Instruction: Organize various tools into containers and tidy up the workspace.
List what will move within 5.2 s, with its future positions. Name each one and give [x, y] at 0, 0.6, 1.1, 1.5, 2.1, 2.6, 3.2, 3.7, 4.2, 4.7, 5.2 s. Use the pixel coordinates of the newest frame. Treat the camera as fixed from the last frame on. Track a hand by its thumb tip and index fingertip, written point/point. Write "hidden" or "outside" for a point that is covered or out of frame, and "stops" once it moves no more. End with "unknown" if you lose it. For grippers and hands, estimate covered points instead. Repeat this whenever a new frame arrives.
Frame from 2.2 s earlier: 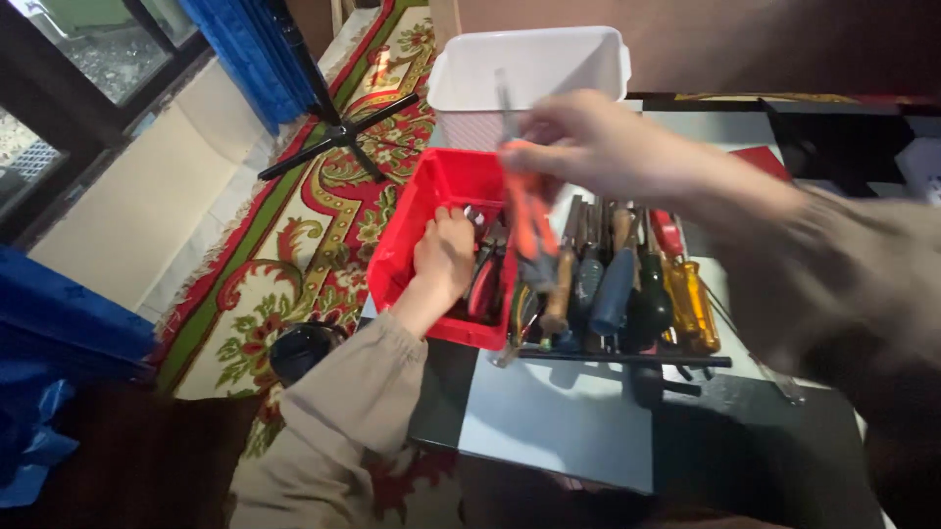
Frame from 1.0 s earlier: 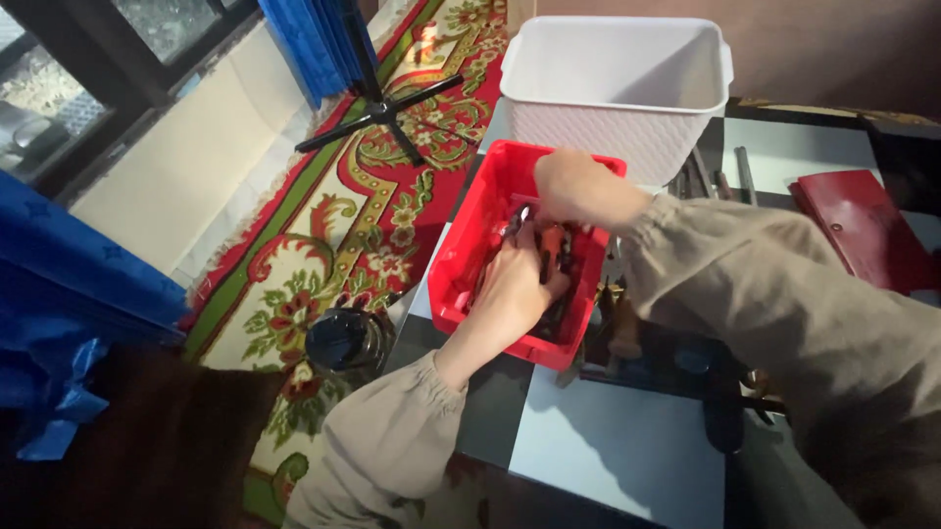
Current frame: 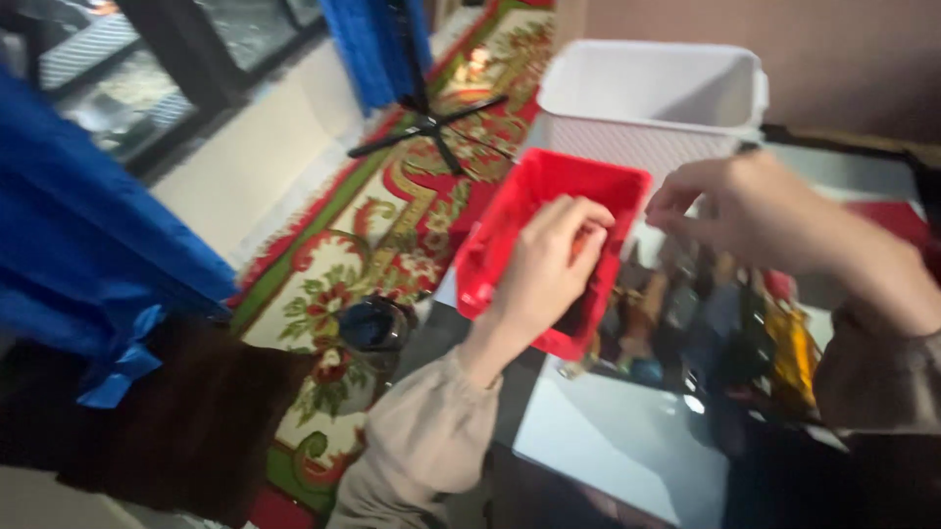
thin screwdriver with clear red handle: [875, 435] [875, 435] [875, 435] [867, 416] [841, 284] [548, 251] hidden hidden [553, 295] stops
left hand: [601, 237]/[601, 224] [796, 379]/[780, 324] [865, 366]/[864, 357] [885, 374]/[873, 363] [884, 349]/[837, 315] [543, 269]/[531, 260] [529, 264]/[529, 266] [614, 242]/[616, 217] [731, 269]/[728, 255] [758, 311]/[776, 297] [810, 400]/[778, 359]
right hand: [655, 231]/[651, 208] [878, 375]/[858, 335] [890, 394]/[889, 378] [887, 430]/[907, 428] [887, 272]/[855, 273] [582, 249]/[582, 208] [592, 244]/[592, 230] [663, 269]/[637, 233] [748, 325]/[727, 303] [783, 338]/[768, 296] [784, 372]/[761, 321]

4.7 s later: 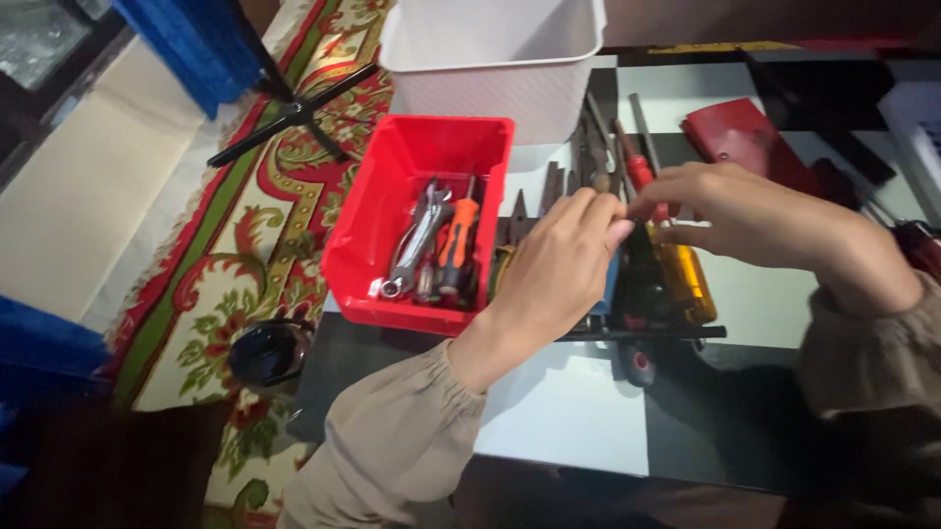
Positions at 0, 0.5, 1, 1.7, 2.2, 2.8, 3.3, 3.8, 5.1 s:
flat red tool pouch: [747, 145] [747, 145] [747, 145] [737, 169] [744, 215] [738, 191] stops
red-handled screwdriver: [638, 170] [638, 170] [638, 170] [638, 170] [638, 170] [638, 170] [634, 131] [692, 136] [442, 208]
left hand: [607, 230]/[620, 212] [671, 304]/[639, 272] [664, 271]/[638, 266] [674, 265]/[636, 277] [662, 254]/[636, 261] [665, 260]/[644, 264] [664, 262]/[643, 266] [656, 231]/[624, 190] [442, 230]/[426, 225]
right hand: [650, 249]/[631, 211] [657, 281]/[631, 238] [760, 183]/[746, 156] [704, 196]/[759, 127] [694, 185]/[708, 178] [643, 198]/[670, 173] [628, 148]/[647, 154] [675, 62]/[662, 89] [487, 217]/[474, 180]

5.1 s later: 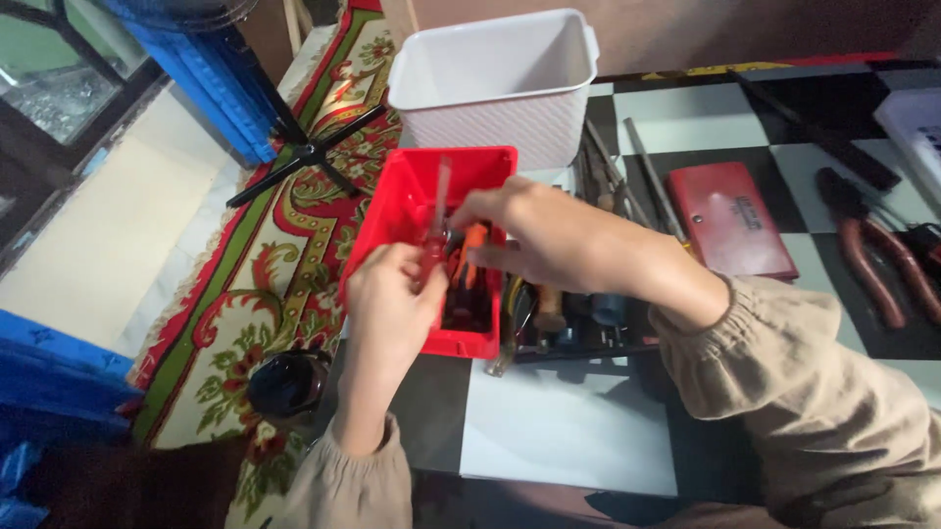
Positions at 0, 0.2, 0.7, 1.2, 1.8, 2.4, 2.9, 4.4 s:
red-handled screwdriver: [435, 242] [441, 243] [444, 260] hidden hidden hidden [430, 283] [430, 283]
left hand: [438, 263]/[424, 259] [450, 261]/[431, 258] [451, 251]/[433, 270] [463, 218]/[466, 146] [435, 257]/[442, 245] [508, 240]/[489, 202] [618, 236]/[622, 229] [604, 300]/[646, 249]
right hand: [477, 249]/[464, 216] [484, 277]/[465, 255] [499, 255]/[476, 241] [503, 257]/[484, 239] [491, 273]/[481, 243] [546, 239]/[524, 208] [628, 368]/[593, 300] [662, 362]/[612, 324]

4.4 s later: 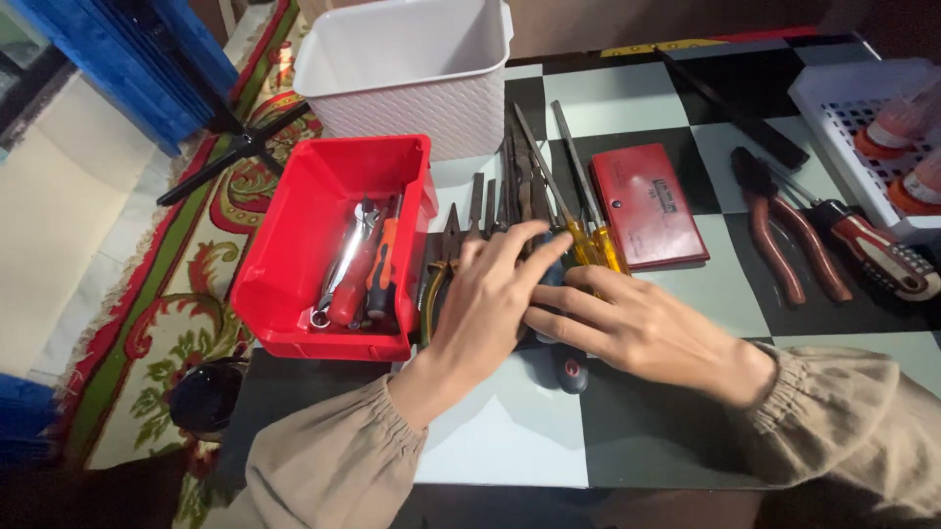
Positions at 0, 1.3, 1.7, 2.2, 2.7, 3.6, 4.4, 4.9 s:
flat red tool pouch: [647, 206] [647, 206] [647, 206] [647, 206] [647, 206] [628, 197] [590, 105] [663, 101]
white plastic basket: [407, 79] [407, 79] [408, 78] [422, 14] outside outside [855, 175] [810, 201]
left hand: [525, 285]/[559, 231] [519, 302]/[565, 252] [523, 290]/[559, 246] [539, 274]/[577, 222] [600, 250]/[546, 124] [635, 256]/[633, 228] [571, 168]/[584, 151] [738, 169]/[697, 175]
right hand: [581, 343]/[528, 309] [494, 136]/[487, 100] [491, 110]/[498, 80] [529, 37]/[521, 35] outside [904, 350]/[926, 318] [795, 319]/[813, 298] [735, 303]/[741, 277]

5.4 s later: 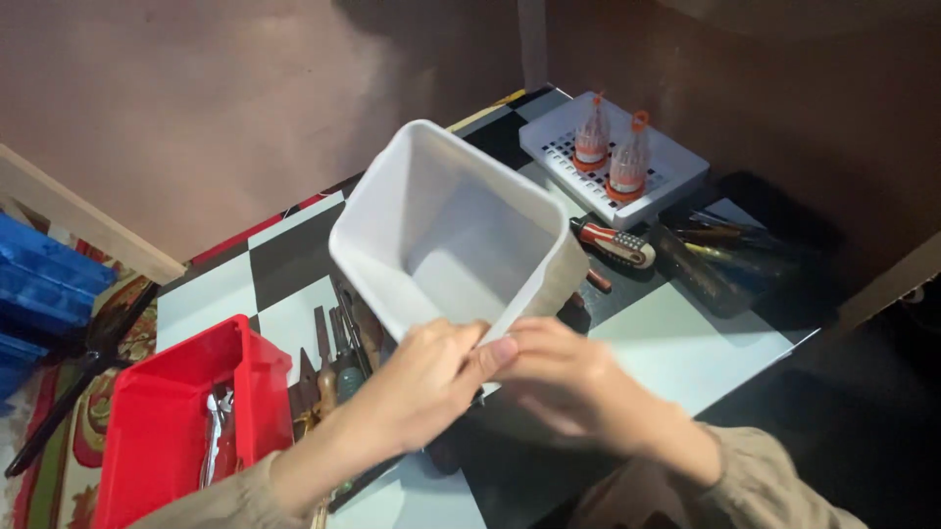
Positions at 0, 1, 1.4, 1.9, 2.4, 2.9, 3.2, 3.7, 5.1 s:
white plastic basket: [453, 247] [463, 268] [475, 260] [504, 275] [540, 278] [517, 270] stops
red-handled pliers: [593, 276] [585, 244] [611, 284] [683, 237] [541, 255] [512, 288] [506, 289] [530, 309] [530, 309]
long dark wooden-handled file: [454, 160] [454, 160] [454, 160] [454, 160] [454, 160] [454, 160] [454, 160] [454, 160] [500, 229]
left hand: [508, 343]/[478, 363] [493, 369]/[482, 376] [507, 371]/[488, 380] [550, 397]/[519, 403] [617, 397]/[579, 399] [616, 382]/[577, 385] [617, 376]/[578, 379] [542, 262]/[525, 253] [458, 244]/[466, 207]
right hand: [523, 393]/[493, 365] [569, 286]/[570, 255] [596, 304]/[619, 297] [720, 279]/[681, 238] [538, 283]/[520, 239] [540, 323]/[527, 276] [561, 326]/[527, 280] [581, 132]/[574, 131] [610, 42]/[588, 87]

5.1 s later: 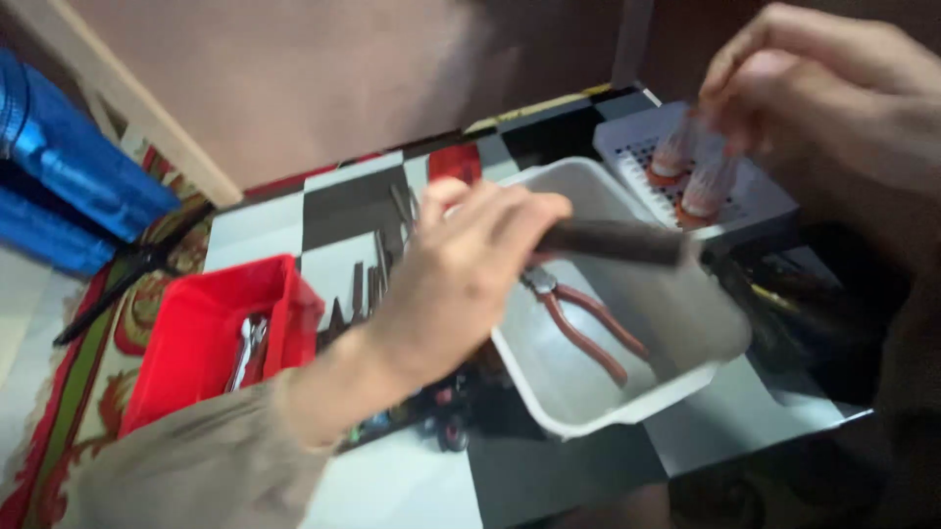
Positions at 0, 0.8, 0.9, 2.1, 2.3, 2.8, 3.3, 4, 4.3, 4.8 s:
long dark wooden-handled file: [566, 235] [418, 356] [417, 356] [324, 385] [315, 421] [280, 456] [286, 481] stops
red, black and white screwdriver: hidden [646, 180] [615, 133] [349, 308] [340, 320] [324, 336] [288, 343] stops
blue-handled file: [420, 349] [420, 349] [420, 349] [420, 349] [420, 349] [420, 349] [420, 349] [417, 325] [475, 294] [692, 218]
left hand: [534, 245]/[554, 211] [366, 396]/[374, 362] [365, 395]/[373, 362] [307, 421]/[310, 384] [299, 448]/[303, 407] [335, 503]/[318, 456] [359, 459]/[345, 406] [387, 365]/[365, 331] [420, 342]/[389, 300] [507, 324]/[511, 313]
right hand: [753, 74]/[710, 115] [641, 174]/[657, 182] [601, 154]/[611, 152] [341, 293]/[373, 273] [332, 307]/[353, 290] [323, 317]/[339, 313] [397, 318]/[393, 308] [410, 356]/[378, 294] [435, 340]/[380, 266] [710, 261]/[686, 216]

